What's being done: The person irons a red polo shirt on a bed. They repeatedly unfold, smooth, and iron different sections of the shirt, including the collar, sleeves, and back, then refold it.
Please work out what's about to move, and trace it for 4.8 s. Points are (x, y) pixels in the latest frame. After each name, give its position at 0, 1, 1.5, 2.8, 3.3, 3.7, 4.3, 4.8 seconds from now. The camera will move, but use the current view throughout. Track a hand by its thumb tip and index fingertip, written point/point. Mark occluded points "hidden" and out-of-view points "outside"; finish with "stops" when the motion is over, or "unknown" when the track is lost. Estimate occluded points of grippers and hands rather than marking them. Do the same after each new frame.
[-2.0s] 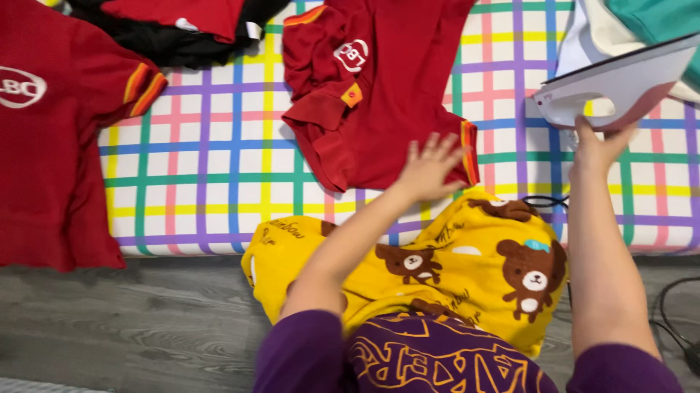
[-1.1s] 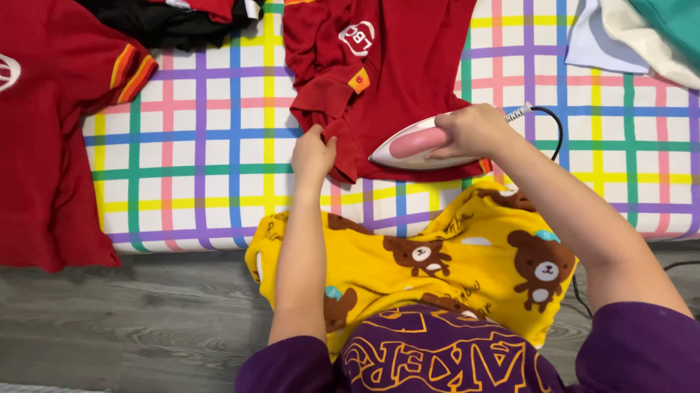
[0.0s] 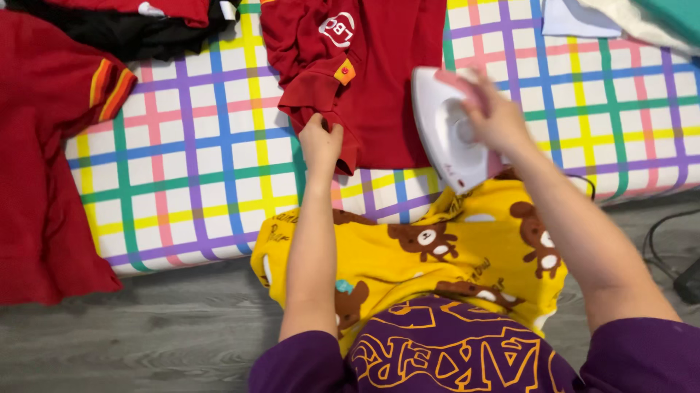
red polo shirt: (366, 63) (349, 60) (347, 49) (364, 45) (361, 41) (371, 20) stops
white and pink iron: (454, 129) (442, 137) (445, 123) (391, 120) (462, 105) (520, 95) (583, 63) (568, 45)
left hand: (335, 124)/(325, 125) (350, 121)/(342, 126) (342, 123)/(337, 122) (335, 121)/(337, 118) (334, 123)/(336, 119) (355, 118)/(351, 101) (412, 154)/(398, 104) (405, 147)/(395, 107)
right hand: (464, 105)/(474, 70) (452, 111)/(453, 84) (456, 98)/(458, 68) (384, 125)/(401, 92) (460, 84)/(478, 57) (519, 66)/(566, 32) (585, 71)/(640, 58) (559, 54)/(589, 40)

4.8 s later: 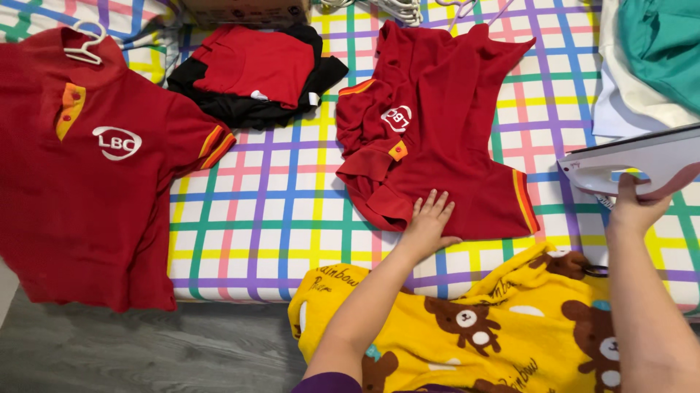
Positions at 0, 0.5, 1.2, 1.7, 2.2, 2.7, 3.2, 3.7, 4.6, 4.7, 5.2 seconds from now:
red polo shirt: (435, 133) (435, 133) (447, 141) (430, 184) (381, 237) (388, 243) (385, 222) (376, 226) (369, 228) stops
white and pink iron: (632, 166) (646, 168) (662, 170) (662, 170) (662, 170) (662, 170) (662, 170) (662, 170) (643, 167) (622, 150) (466, 169)
left hand: (457, 240)/(451, 201) (438, 223)/(445, 211) (393, 213)/(398, 196) (249, 196)/(241, 184) unknown
right hand: (623, 173)/(656, 163) (625, 198)/(651, 185) (519, 215)/(516, 199) (561, 200)/(565, 193) (620, 202)/(576, 182) (527, 200)/(520, 202) (525, 203)/(521, 196) (487, 243)/(489, 219) (623, 185)/(650, 177) (622, 177)/(640, 169) (460, 168)/(485, 154)

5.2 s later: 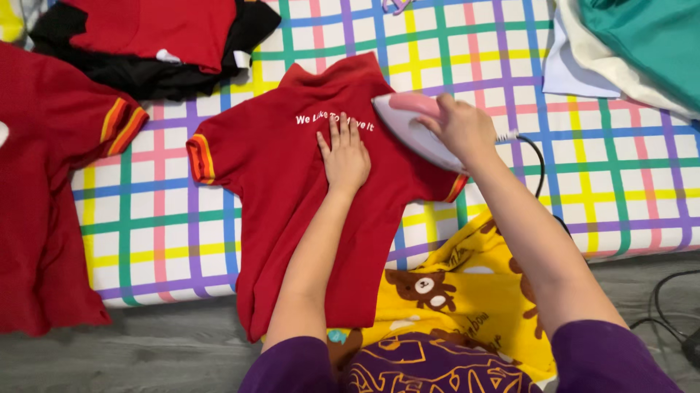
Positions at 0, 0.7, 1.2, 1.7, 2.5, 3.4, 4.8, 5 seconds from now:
white and pink iron: (424, 129) (402, 123) (414, 146) (405, 161) (459, 135) (427, 165) (457, 157) (454, 157)
right hand: (415, 124)/(440, 106) (404, 115)/(430, 99) (419, 128)/(446, 120) (416, 144)/(441, 129) (474, 128)/(498, 109) (445, 159)/(463, 137) (459, 142)/(487, 122) (457, 144)/(485, 127)

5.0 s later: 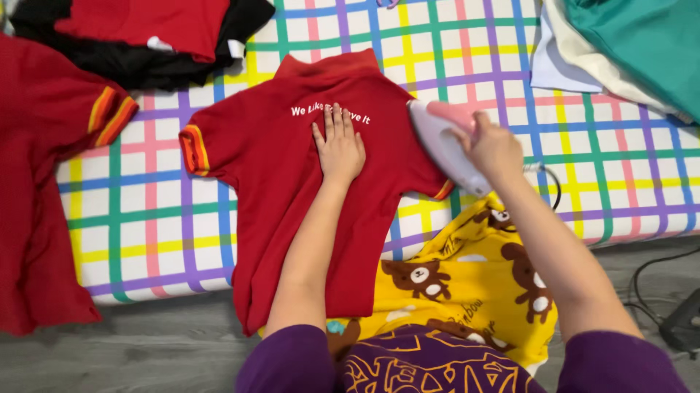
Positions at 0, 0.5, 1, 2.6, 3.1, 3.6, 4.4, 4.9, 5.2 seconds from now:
red polo shirt: (315, 188) (315, 188) (308, 195) (430, 174) (384, 120) (378, 8) (388, 113) (385, 122) (386, 120)
white and pink iron: (451, 144) (551, 68) (562, 111) (607, 126) stops
left hand: (358, 138)/(342, 111) (444, 197)/(431, 145) (385, 110)/(382, 116) outside unknown
right hand: (450, 136)/(476, 119) (551, 85)/(578, 83) (538, 123)/(562, 117) (568, 149)/(580, 146) (586, 90)/(581, 58) unknown

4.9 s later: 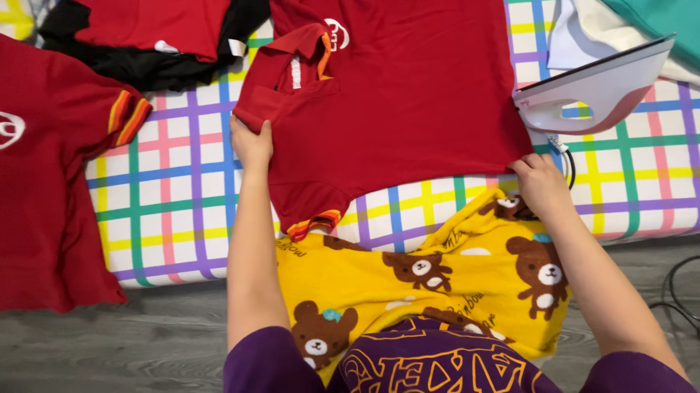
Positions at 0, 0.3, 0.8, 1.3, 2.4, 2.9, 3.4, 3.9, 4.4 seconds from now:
white and pink iron: (591, 93) (591, 93) (553, 58) (339, 131) (244, 105) (275, 103) (407, 95) (346, 118) (443, 101)
left hand: (265, 123)/(234, 114) (265, 125)/(231, 121) (264, 139)/(254, 142) (263, 148)/(252, 144) (253, 157)/(252, 151) (256, 134)/(256, 125) (310, 123)/(297, 101) (285, 111)/(281, 100) (307, 105)/(295, 88)
right hand: (523, 174)/(512, 166) (530, 172)/(535, 166) (556, 81)/(577, 66) (377, 149)/(387, 122) (298, 125)/(316, 101) (336, 126)/(358, 106) (461, 125)/(481, 107) (353, 150)/(375, 127) (428, 138)/(452, 118)

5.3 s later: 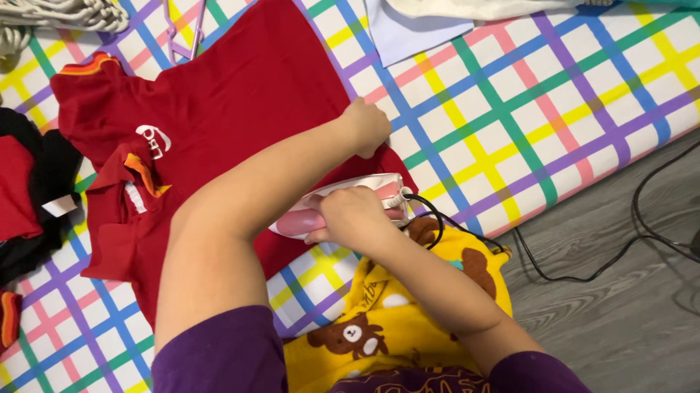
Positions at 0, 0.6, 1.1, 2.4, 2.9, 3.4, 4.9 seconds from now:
red polo shirt: (230, 147) (247, 171) (247, 171) (247, 171) (248, 173) (238, 176) (262, 170)
white and pink iron: (334, 209) (334, 216) (354, 159) (349, 165) (201, 237) (245, 204) (280, 142)
left hand: (362, 147)/(373, 141) (372, 91)/(368, 88) (259, 161)/(255, 133) (179, 259)/(166, 260) (173, 267)/(163, 264) (170, 268)/(162, 265) (257, 221)/(217, 208)
right hand: (308, 244)/(314, 206) (308, 248)/(317, 214) (339, 161)/(342, 135) (340, 158)/(341, 122) (201, 247)/(190, 214) (237, 206)/(230, 171) (264, 124)/(254, 96)

